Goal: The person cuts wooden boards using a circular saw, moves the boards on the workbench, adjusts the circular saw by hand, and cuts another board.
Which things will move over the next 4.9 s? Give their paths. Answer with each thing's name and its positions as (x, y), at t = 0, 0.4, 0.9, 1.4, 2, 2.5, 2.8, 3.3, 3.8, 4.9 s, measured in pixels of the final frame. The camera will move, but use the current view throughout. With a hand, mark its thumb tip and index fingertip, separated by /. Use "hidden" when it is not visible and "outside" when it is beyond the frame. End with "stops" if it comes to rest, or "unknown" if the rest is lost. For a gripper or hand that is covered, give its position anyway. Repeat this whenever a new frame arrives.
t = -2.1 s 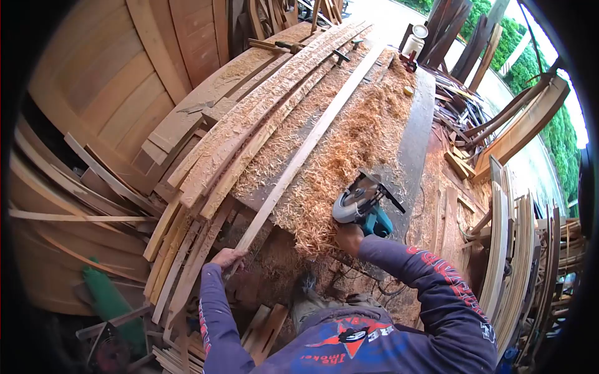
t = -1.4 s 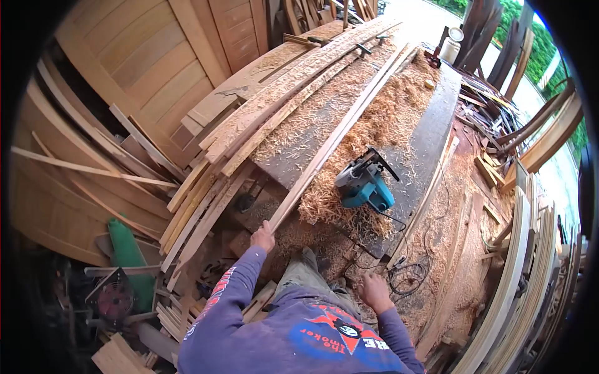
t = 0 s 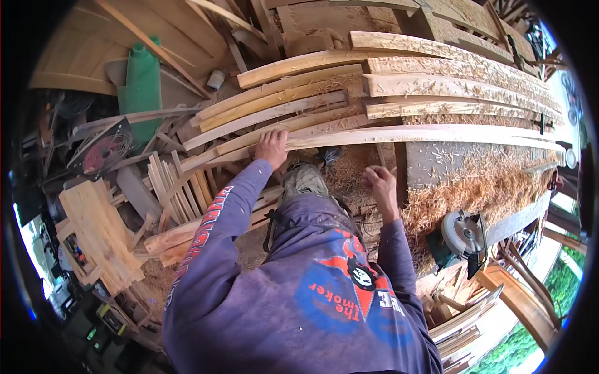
long narrow wood strip: (402, 134) (510, 182) (525, 206) (535, 269) (529, 273) (529, 273) (529, 273) (529, 273) (529, 273) hidden
pile of wood shavings: (463, 194) (463, 194) (463, 194) (463, 194) (463, 194) (501, 198) (486, 184) (513, 200) (513, 200) hidden
left hand: (281, 148)/(285, 131) (286, 184)/(287, 166) (290, 176)/(293, 161) (332, 167)/(349, 137) (425, 194)/(445, 188) (492, 210)/(505, 209) (488, 199)/(493, 196) (433, 197)/(450, 201) (387, 275)/(388, 276) (350, 363)/(351, 360)
right hand: (368, 168)/(367, 170) (415, 158)/(409, 158) (407, 159)/(408, 162) (359, 232)/(355, 230) (312, 309)/(307, 307) (308, 274)/(301, 272) (327, 285)/(322, 282) (325, 275)/(320, 272) (293, 278)/(289, 276) (272, 342)/(271, 340)

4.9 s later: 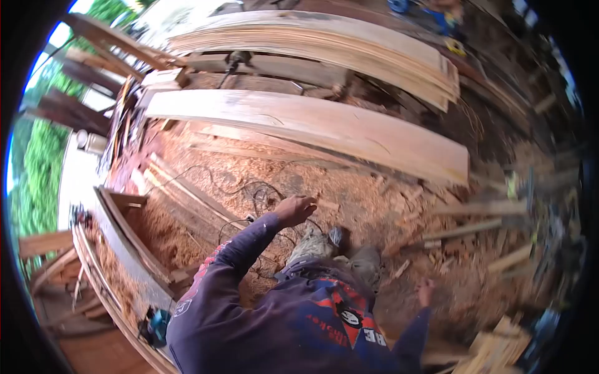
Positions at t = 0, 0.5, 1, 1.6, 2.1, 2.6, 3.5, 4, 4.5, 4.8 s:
wide pale wooden board: (309, 122) (306, 134) (304, 126) (291, 78) (309, 37) (313, 11) (356, 24) stops
wooden board with dark stain: hidden hidden hidden hidden (279, 46) (279, 46) (295, 120) (307, 115) (308, 112) (309, 105)
left hand: (313, 209)/(312, 204) (311, 178)/(306, 180) (253, 118)/(265, 121) (260, 78)/(271, 79) (284, 29)/(293, 32) (262, 14)/(248, 27) (278, 125)/(277, 138) (298, 118)/(296, 129) (303, 96)/(269, 106) (306, 92)/(274, 97)
right hand: (423, 277)/(421, 278) (468, 154)/(461, 159) (480, 160)/(474, 165) (489, 118)/(490, 121) (477, 71)/(480, 78) (455, 40)/(463, 48) (445, 184)/(455, 185) (467, 173)/(465, 183) (473, 166)/(476, 172) (475, 156)/(481, 161)

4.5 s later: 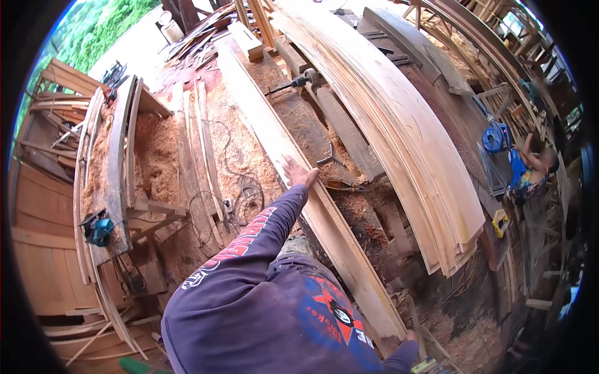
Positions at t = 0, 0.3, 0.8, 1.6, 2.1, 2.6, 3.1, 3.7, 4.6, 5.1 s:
wooden board with dark stain: (307, 192) (314, 186) (324, 205) (314, 202) (307, 205) (313, 224) (316, 219) (76, 191) stops
left hand: (318, 172)/(285, 156) (326, 169)/(295, 151) (324, 170)/(293, 153) (287, 173)/(280, 183) (281, 174)/(278, 176) (277, 172)/(276, 177) (274, 167)/(268, 175) (246, 277)/(242, 278) (161, 316)/(166, 318) (184, 326)/(187, 326)
right hand: (407, 330)/(407, 334) (415, 325)/(418, 331) (421, 327)/(416, 329) (417, 326)/(412, 329) (391, 309)/(385, 313) (386, 314)/(380, 321) (386, 318)/(375, 313) (338, 318)/(332, 322) (143, 260)/(145, 253) (101, 267)/(101, 263)

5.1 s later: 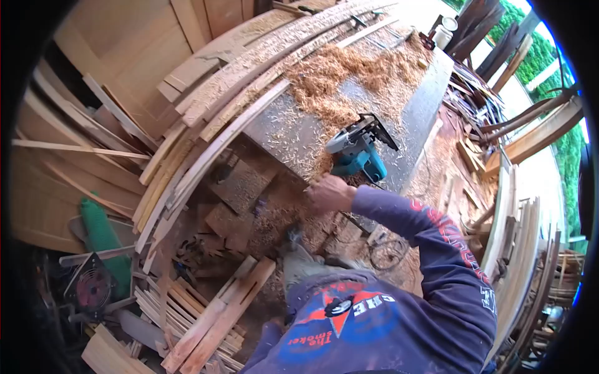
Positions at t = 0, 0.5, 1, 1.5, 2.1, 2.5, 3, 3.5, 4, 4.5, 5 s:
teal circular saw: (360, 150) (360, 150) (360, 150) (358, 151) (359, 151) (358, 151) (355, 152) (353, 151) (416, 230) outside outside
left hand: (283, 318)/(280, 318) (330, 163)/(324, 163) (353, 141)/(338, 149) (350, 143)/(339, 150) (338, 144)/(350, 143) (353, 145)/(340, 150) (335, 152)/(347, 158) (337, 158)/(343, 169) (406, 237)/(393, 251) outside/(390, 373) outside
right hand: (314, 203)/(318, 195) (381, 187)/(381, 191) (387, 278)/(385, 279) (394, 155)/(381, 156) (388, 150)/(378, 155) (387, 150)/(380, 154) (383, 154)/(382, 155) (333, 169)/(335, 165) (396, 255)/(395, 249) outside outside

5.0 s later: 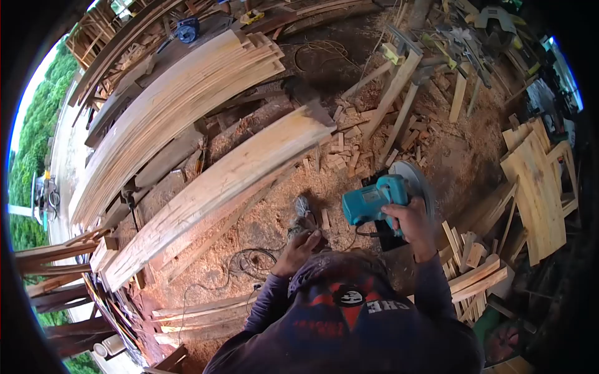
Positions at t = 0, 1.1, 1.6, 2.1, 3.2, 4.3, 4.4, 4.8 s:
teal circular saw: (388, 201) (334, 101) (329, 106) (333, 102) (319, 110) stops
left hand: (315, 233)/(320, 241) (332, 98)/(331, 106) (323, 101)/(324, 105) (327, 97)/(329, 101) (325, 91)/(325, 93) stops
right hand: (386, 205)/(389, 211) (325, 109)/(324, 103) (331, 122)/(328, 111) (354, 128)/(347, 129) (327, 138)/(327, 134) stops

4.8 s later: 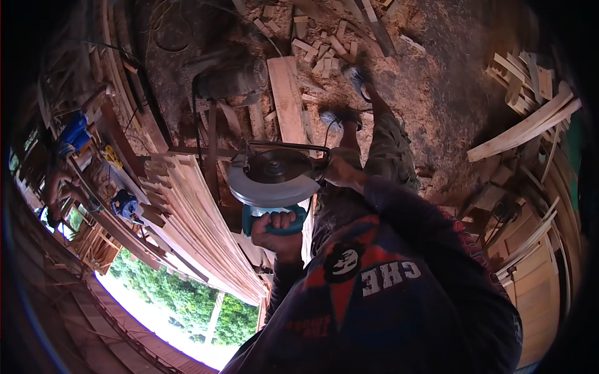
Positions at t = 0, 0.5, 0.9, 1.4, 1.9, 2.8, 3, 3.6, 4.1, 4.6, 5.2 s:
teal circular saw: (275, 187) (275, 189) (274, 194) (274, 205) (273, 212) (271, 216) (273, 211) (267, 213) (272, 215) (274, 193) (285, 179)
left hand: (262, 215)/(267, 224) (263, 215)/(269, 223) (263, 215)/(268, 220) (262, 217)/(267, 222) (260, 218)/(266, 222) (255, 224)/(263, 221) (256, 223)/(264, 223) (252, 228)/(260, 220) (253, 227)/(264, 225) (341, 229)/(330, 208) (346, 179)/(340, 165)
right hand: (314, 173)/(305, 164) (312, 176)/(305, 169) (326, 194)/(333, 171) (326, 195)/(328, 188) (326, 197)/(329, 187) (321, 191)/(324, 189) (323, 180)/(326, 178) (329, 188)/(327, 188) (326, 192)/(331, 188) (328, 192)/(322, 183) (327, 183)/(329, 184)

